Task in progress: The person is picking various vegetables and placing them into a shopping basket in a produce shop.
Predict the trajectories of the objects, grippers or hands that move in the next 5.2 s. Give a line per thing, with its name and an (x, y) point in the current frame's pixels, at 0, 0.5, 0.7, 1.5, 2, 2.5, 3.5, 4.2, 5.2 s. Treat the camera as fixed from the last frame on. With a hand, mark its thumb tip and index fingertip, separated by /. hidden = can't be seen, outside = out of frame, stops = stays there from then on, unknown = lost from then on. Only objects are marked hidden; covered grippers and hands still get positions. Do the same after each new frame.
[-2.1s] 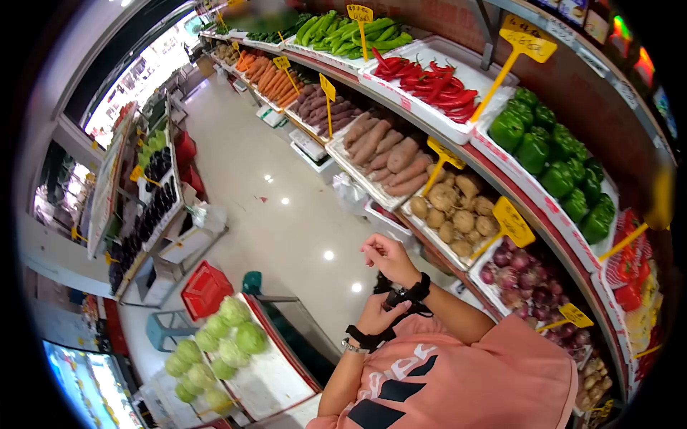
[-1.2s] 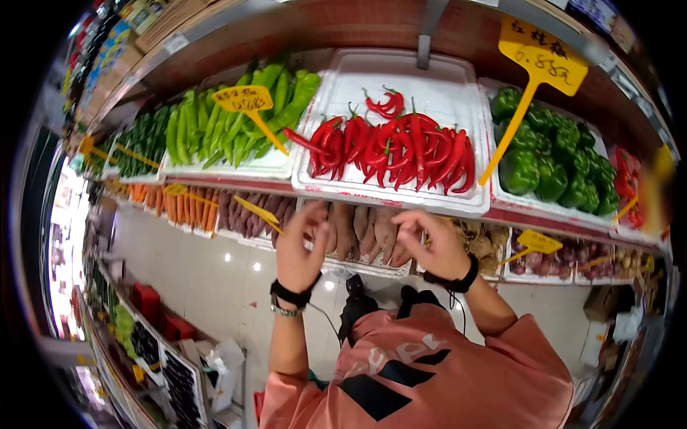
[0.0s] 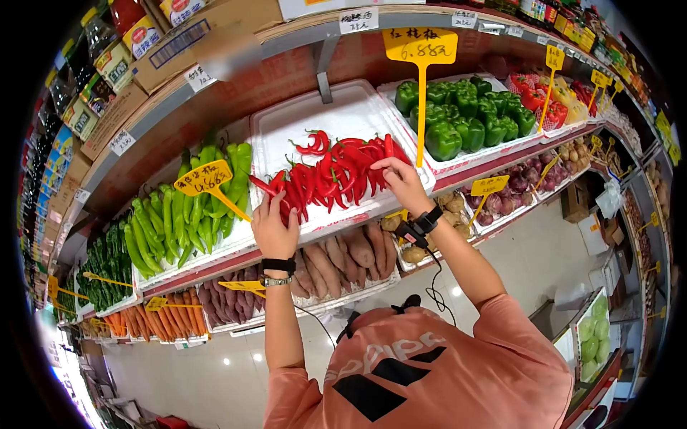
red chili pepper: (389, 148) (389, 148) (389, 148) (403, 137) (356, 103) (358, 115) hidden (367, 108) (367, 108)
red chili pepper: hidden hidden hidden hidden hidden hidden (349, 100) (361, 108) (361, 112)
left hand: (293, 211)/(282, 192) (301, 214)/(299, 196) stops
right hand: (385, 173)/(374, 167) (405, 171)/(396, 170) (391, 179)/(391, 171) (412, 164)/(406, 156) (373, 114)/(365, 112) (370, 128)/(370, 120) (362, 115)/(356, 109) (365, 129)/(369, 131) (382, 171)/(378, 162)

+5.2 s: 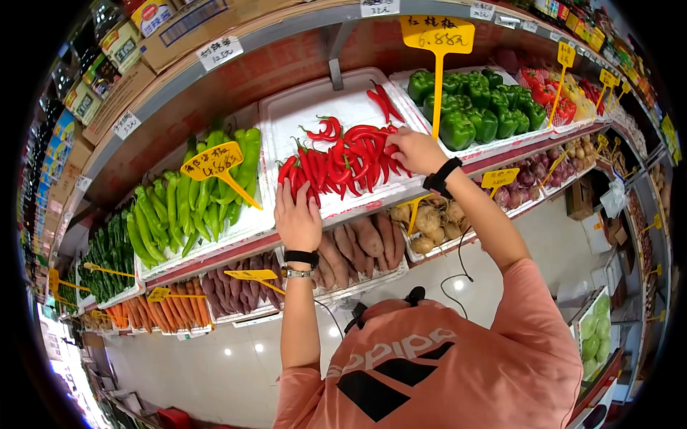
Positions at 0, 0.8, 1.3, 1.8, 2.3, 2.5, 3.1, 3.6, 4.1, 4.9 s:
red chili pepper: (392, 149) (370, 96) (360, 106) stops
red chili pepper: hidden hidden hidden (362, 130) (357, 131) (357, 131) (343, 84) (353, 98) (351, 107) (342, 108)
right hand: (396, 158)/(392, 149) (375, 96)/(371, 85) (371, 114)/(364, 103) (377, 115)/(374, 103) (372, 142)/(371, 128) (373, 137)/(370, 122) (351, 90)/(347, 82) (361, 107)/(363, 100) (362, 113)/(351, 96) (354, 112)/(351, 102)

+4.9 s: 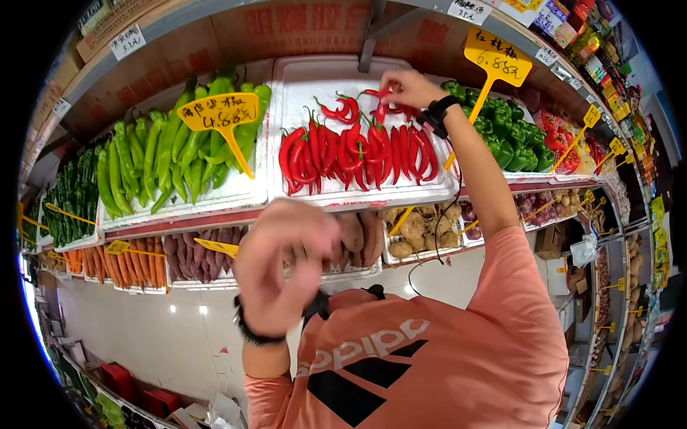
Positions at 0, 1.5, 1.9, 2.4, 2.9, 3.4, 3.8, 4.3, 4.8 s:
red chili pepper: (372, 93) (344, 95) (340, 96) (346, 87) (343, 94) (347, 101) stops
red chili pepper: hidden hidden hidden hidden hidden (375, 142) (373, 135) (363, 89) (361, 94)
left hand: (326, 256)/(333, 232) outside (339, 194)/(330, 170) (337, 188)/(319, 161) (338, 188)/(320, 161) (336, 188)/(320, 162) (336, 187)/(320, 162) (333, 185)/(321, 163) (327, 182)/(319, 164)
right hand: (384, 101)/(384, 90) (364, 108)/(359, 97) (366, 114)/(353, 101) (363, 97)/(357, 88) (361, 108)/(354, 98) (367, 112)/(361, 102) (373, 138)/(383, 128) (359, 96)/(358, 84) (361, 137)/(348, 129)

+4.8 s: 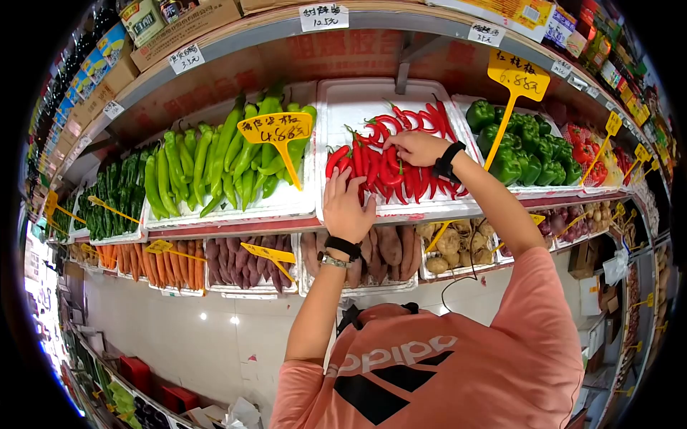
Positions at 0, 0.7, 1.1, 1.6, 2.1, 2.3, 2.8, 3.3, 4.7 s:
curved red chili pepper: (392, 157) (392, 149) (400, 115) (409, 117) (420, 120) stops
curved red chili pepper: hidden hidden hidden (386, 168) (392, 154) (413, 117) (391, 121) (410, 118) (410, 118)
red chili pepper: hidden hidden hidden hidden hidden hidden (363, 160) (368, 148) (395, 106)
left hand: (370, 195)/(363, 178) (365, 197)/(359, 182) (365, 198)/(360, 183) (367, 196)/(362, 180) (368, 197)/(363, 181) (368, 197)/(363, 181) (366, 195)/(361, 181) (362, 196)/(353, 177) (347, 194)/(344, 182)
right hand: (400, 155)/(388, 148) (389, 151)/(397, 146) (403, 118)/(399, 107) (396, 138)/(397, 132) (404, 158)/(394, 148) (418, 102)/(410, 107) (393, 131)/(384, 117) (387, 156)/(379, 146) (392, 112)/(392, 104)

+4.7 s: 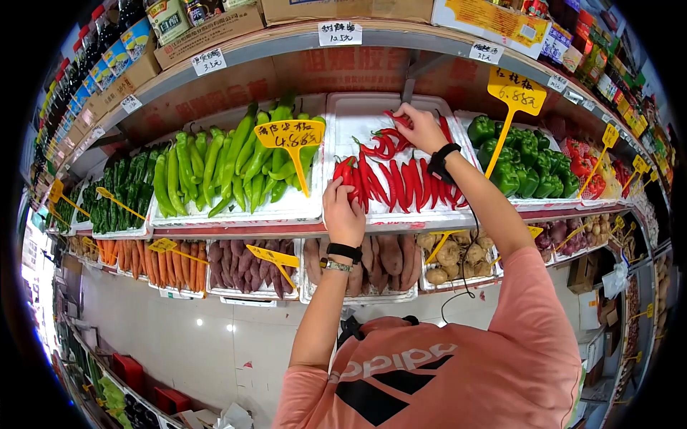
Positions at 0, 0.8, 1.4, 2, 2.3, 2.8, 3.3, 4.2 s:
red chili pepper: (342, 168) (342, 168) (342, 168) (344, 166) (345, 165) (346, 164) (332, 149) (370, 132)
red chili pepper: (400, 120) (401, 134) (401, 134) (401, 134) (401, 134) (401, 134) (401, 134) hidden
red chili pepper: (364, 171) (364, 155) (384, 137) (386, 140) (386, 140) (386, 140) (386, 140) hidden
curved red chili pepper: hidden (350, 177) (352, 176) (367, 128) (370, 143) (365, 141) (365, 141) hidden
left hand: (353, 201)/(351, 190) (355, 201)/(356, 187) (357, 201)/(358, 187) (373, 132)/(366, 127) (373, 147)/(373, 142) (351, 168)/(331, 165) (332, 166)/(316, 169) (370, 158)/(360, 150)
right hand: (398, 125)/(397, 118) (375, 171)/(366, 167) (409, 145)/(395, 134) (510, 268)/(507, 261) (521, 285)/(519, 279) (519, 278)/(517, 272) (518, 280)/(516, 274) (516, 295)/(514, 291)

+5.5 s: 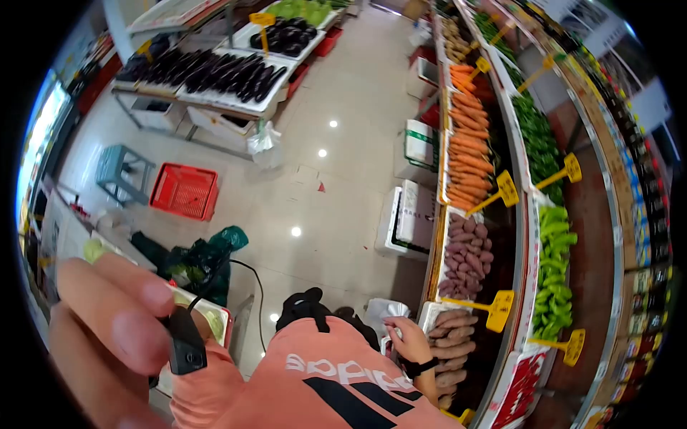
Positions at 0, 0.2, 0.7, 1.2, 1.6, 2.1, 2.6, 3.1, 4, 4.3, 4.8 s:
pale green cabbage: hidden (151, 296) (151, 296) (151, 296) (151, 296) (151, 296) (151, 296) (151, 296) (151, 296) (148, 296) (136, 288)
right hand: (391, 329)/(388, 321) (372, 300)/(367, 293) (366, 216)/(360, 211) (321, 145)/(318, 144) (247, 93)/(249, 95) (245, 78)/(258, 86) (244, 74)/(253, 87) (249, 66)/(248, 77) (227, 81)/(235, 90) (200, 113)/(210, 114) (212, 123)/(218, 123)

